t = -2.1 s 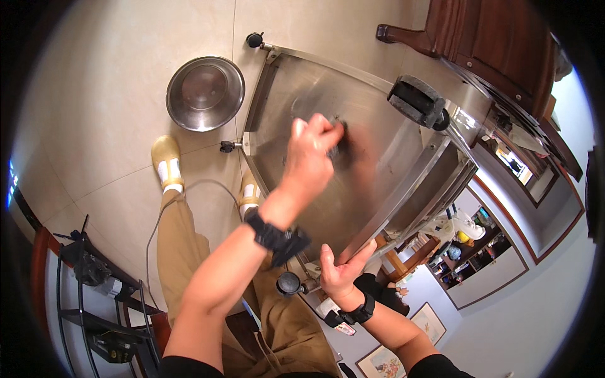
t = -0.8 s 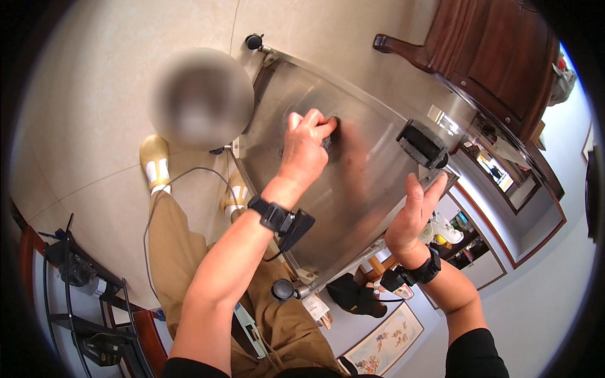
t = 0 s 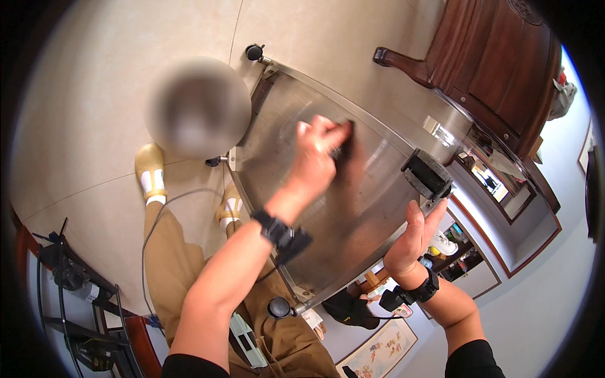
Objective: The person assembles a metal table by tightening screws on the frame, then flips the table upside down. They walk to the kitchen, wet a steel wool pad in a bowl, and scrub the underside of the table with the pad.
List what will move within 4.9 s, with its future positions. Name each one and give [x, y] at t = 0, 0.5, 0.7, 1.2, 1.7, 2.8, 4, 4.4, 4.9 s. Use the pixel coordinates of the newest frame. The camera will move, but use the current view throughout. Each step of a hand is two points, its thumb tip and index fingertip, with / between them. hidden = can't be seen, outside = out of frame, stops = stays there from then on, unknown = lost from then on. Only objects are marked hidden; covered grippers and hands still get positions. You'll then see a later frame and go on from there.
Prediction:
steel wool pad: [337, 147] [328, 149] [311, 134] [348, 223] [363, 196] [353, 215] [256, 129] [279, 109] [230, 107]
left hand: [325, 143]/[345, 126] [312, 146]/[333, 128] [305, 141]/[325, 123] [353, 238]/[376, 218] [374, 226]/[392, 208] [342, 221]/[369, 204] [253, 135]/[257, 121] [269, 119]/[275, 105] [234, 110]/[232, 99]
right hand: [413, 206]/[429, 182] [413, 203]/[430, 177] [413, 203]/[431, 178] [416, 203]/[426, 177] [435, 200]/[431, 175] [435, 197]/[435, 171] [457, 223]/[441, 194] [461, 228]/[435, 196] [461, 232]/[436, 196]

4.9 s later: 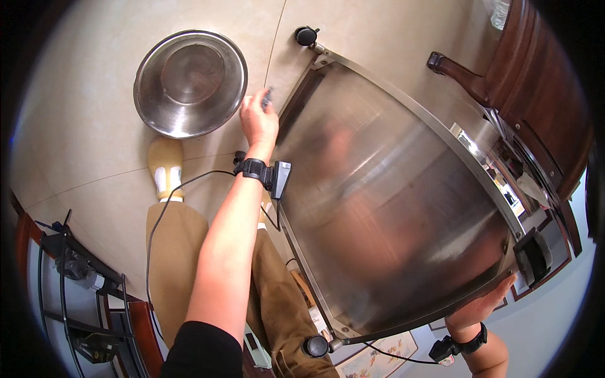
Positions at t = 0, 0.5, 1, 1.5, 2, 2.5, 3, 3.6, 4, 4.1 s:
steel wool pad: [267, 98] [278, 126] [286, 112] [305, 77] [265, 152] [302, 69] [304, 66] [306, 63] [306, 74] [301, 76]
left hand: [271, 103]/[270, 90] [275, 122]/[281, 114] [279, 115]/[285, 105] [294, 84]/[300, 75] [259, 157]/[263, 150] [301, 74]/[305, 61] [304, 68]/[304, 61] [301, 70]/[309, 61] [293, 76]/[306, 67] [291, 77]/[303, 66]
right hand: [513, 284]/[497, 242] [511, 287]/[495, 247] [509, 285]/[488, 244] [509, 286]/[487, 243] [515, 283]/[497, 244] [510, 289]/[491, 244] [506, 293]/[484, 247] unknown

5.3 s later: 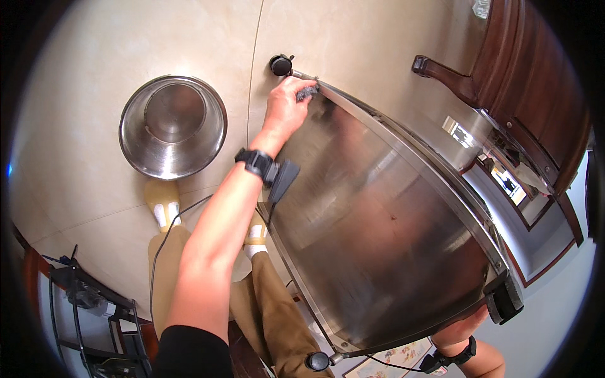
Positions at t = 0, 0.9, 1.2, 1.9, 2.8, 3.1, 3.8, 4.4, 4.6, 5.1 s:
steel wool pad: [306, 93] [321, 101] [445, 241] [444, 302] [280, 295] [298, 297] [256, 207] [264, 153] [276, 109] [287, 84]
left hand: [305, 92]/[309, 79] [321, 114]/[332, 89] [447, 246]/[477, 226] [435, 299]/[471, 294] [293, 295]/[291, 285] [307, 293]/[304, 288] [261, 204]/[259, 196] [261, 156]/[260, 155] [273, 119]/[271, 118] [284, 91]/[280, 89]
right hand: [491, 307]/[466, 269] [488, 299]/[460, 265] [478, 286]/[482, 251] [485, 261]/[470, 242] [489, 239]/[483, 212] [484, 245]/[491, 221] [518, 279]/[510, 248] [512, 285]/[497, 259] [506, 293]/[488, 263] [502, 304]/[478, 268]

